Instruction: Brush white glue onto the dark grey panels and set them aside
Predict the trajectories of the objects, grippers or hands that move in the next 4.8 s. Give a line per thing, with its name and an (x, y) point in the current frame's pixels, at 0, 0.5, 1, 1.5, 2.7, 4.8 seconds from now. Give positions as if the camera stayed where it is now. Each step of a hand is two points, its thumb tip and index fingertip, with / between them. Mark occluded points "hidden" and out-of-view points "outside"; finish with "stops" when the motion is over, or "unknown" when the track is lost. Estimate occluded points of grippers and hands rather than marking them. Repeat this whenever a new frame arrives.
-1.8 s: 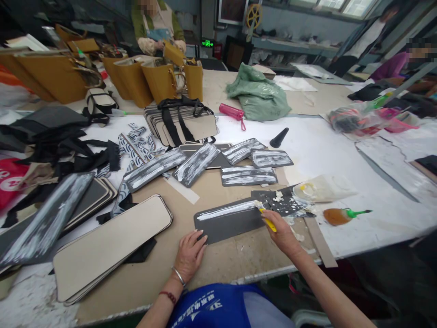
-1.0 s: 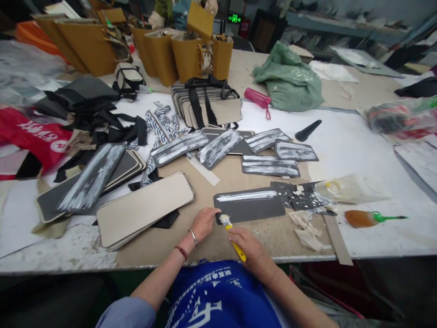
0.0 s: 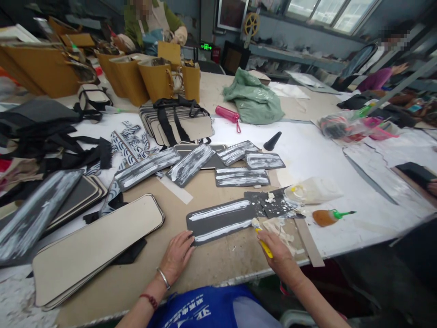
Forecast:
yellow-handled glue brush: (263, 242) (252, 227) (226, 231) (215, 227) (260, 217) (239, 231)
left hand: (191, 246)/(195, 239) (191, 246)/(194, 239) (190, 247)/(194, 240) (191, 246)/(193, 241) (190, 247)/(193, 242) (187, 223)/(191, 213)
right hand: (268, 243)/(258, 235) (252, 229)/(248, 222) (225, 234)/(222, 229) (211, 228)/(213, 227) (259, 215)/(260, 215) (240, 231)/(234, 230)

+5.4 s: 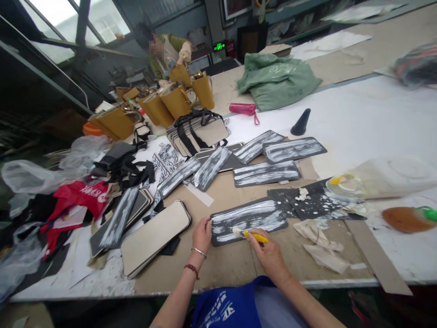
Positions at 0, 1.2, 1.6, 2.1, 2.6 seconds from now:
left hand: (211, 223)/(212, 219) (209, 225)/(211, 214) (209, 222)/(215, 213) (209, 222)/(214, 217) (211, 229)/(210, 234)

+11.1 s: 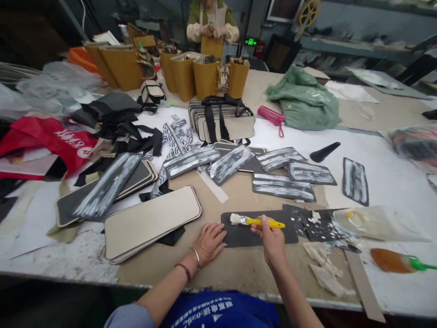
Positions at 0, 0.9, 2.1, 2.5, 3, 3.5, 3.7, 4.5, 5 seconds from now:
yellow-handled glue brush: (258, 221) (317, 230) (317, 248) (263, 254) (263, 250) (247, 237) (277, 234) (315, 225) (297, 245)
right hand: (261, 218)/(259, 219) (321, 224)/(315, 228) (314, 248)/(310, 245) (263, 255)/(257, 250) (266, 249)/(263, 246) (256, 235)/(253, 234) (274, 231)/(272, 231) (311, 224)/(307, 223) (295, 248)/(289, 242)

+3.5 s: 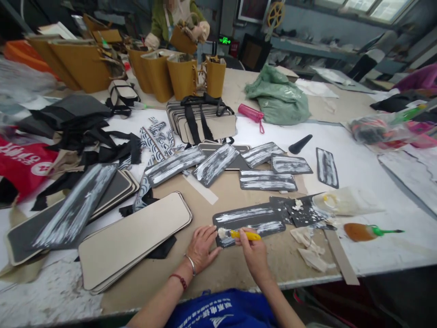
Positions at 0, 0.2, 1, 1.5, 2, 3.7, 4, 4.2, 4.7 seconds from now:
yellow-handled glue brush: (240, 234) (267, 226) (298, 212) (285, 233) (275, 248) (306, 230) (320, 238) (311, 240) (282, 236)
right hand: (247, 231)/(245, 230) (264, 224)/(262, 224) (295, 212)/(292, 212) (283, 236)/(278, 231) (276, 250)/(272, 245) (313, 229)/(301, 228) (323, 239)/(312, 236) (314, 235)/(308, 233) (285, 235)/(279, 233)

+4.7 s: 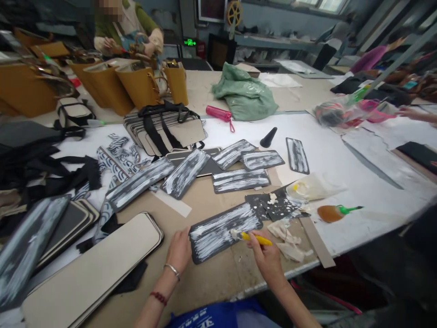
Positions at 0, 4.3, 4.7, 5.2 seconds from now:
yellow-handled glue brush: (251, 238) (334, 197) (312, 207) (209, 229)
left hand: (185, 239)/(191, 228) (194, 269)/(198, 256) (198, 261)/(202, 251) (197, 263)/(199, 253)
right hand: (253, 237)/(249, 235) (334, 192)/(333, 194) (304, 204)/(304, 205) (212, 223)/(213, 225)

